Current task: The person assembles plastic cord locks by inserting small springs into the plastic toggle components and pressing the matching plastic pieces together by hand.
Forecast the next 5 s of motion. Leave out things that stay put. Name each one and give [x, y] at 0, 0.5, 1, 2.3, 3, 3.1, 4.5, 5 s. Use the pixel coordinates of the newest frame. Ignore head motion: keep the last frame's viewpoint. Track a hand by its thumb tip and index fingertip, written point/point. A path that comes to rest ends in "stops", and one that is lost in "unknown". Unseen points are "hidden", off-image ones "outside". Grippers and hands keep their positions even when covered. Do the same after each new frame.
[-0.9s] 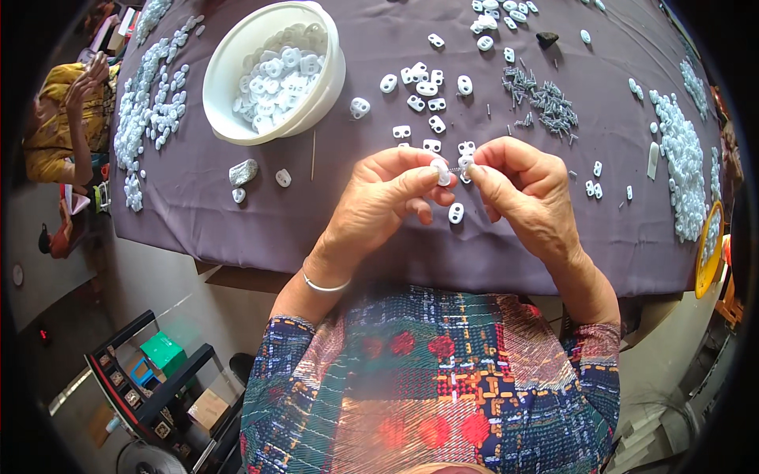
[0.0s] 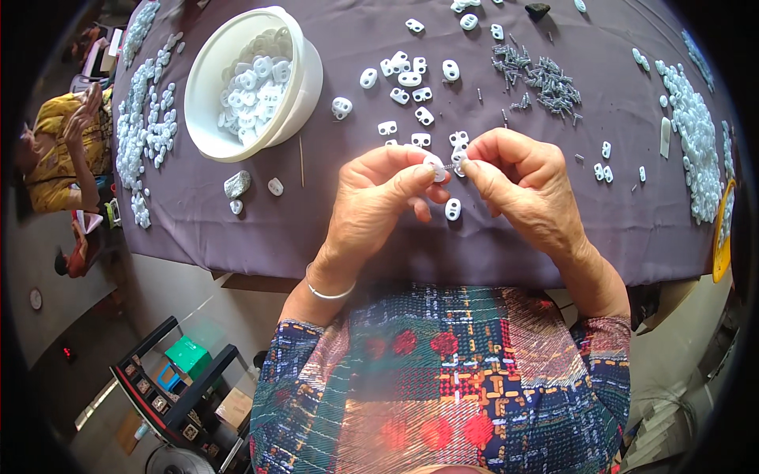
white plastic cord lock housing: [435, 168] [438, 169] [437, 172] [438, 172] [452, 168] [452, 168] [454, 178] [452, 178]
white plastic toggle insert with spring: [459, 159] [455, 165] [449, 168] [448, 172] [458, 170] [459, 170] [458, 181] hidden
left hand: [424, 168]/[432, 165] [431, 173]/[435, 163] [433, 177]/[435, 166] [438, 181]/[436, 171] [426, 166]/[437, 165] [427, 167]/[439, 166] [443, 179]/[450, 179] [443, 182]/[447, 177]
right hand: [466, 167]/[466, 165] [463, 171]/[464, 169] [459, 173]/[461, 177] [458, 175]/[459, 180] [452, 197]/[468, 160] [456, 194]/[467, 156] [464, 193]/[462, 167] [462, 193]/[468, 180]

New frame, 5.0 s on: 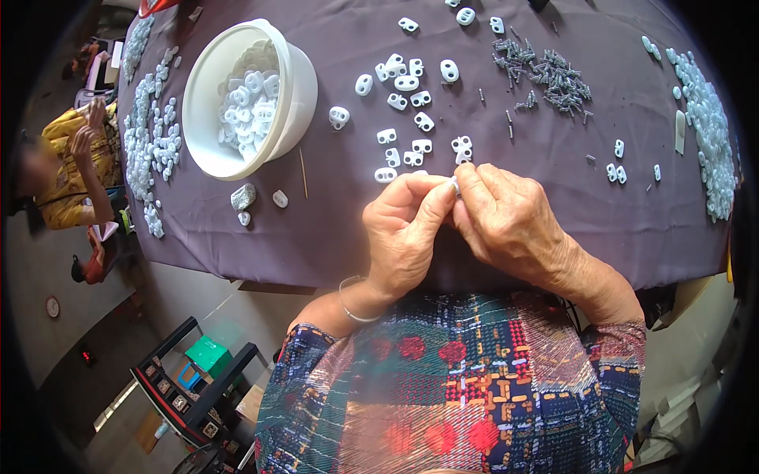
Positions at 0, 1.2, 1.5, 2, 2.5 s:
left hand: [445, 190]/[450, 185] [441, 179]/[449, 179] [437, 187]/[445, 187] [256, 113]/[251, 114] [127, 383]/[90, 352]
right hand: [466, 200]/[472, 186] [459, 189]/[469, 190] [455, 210]/[457, 165] [468, 158]/[467, 118] [469, 150]/[468, 115]

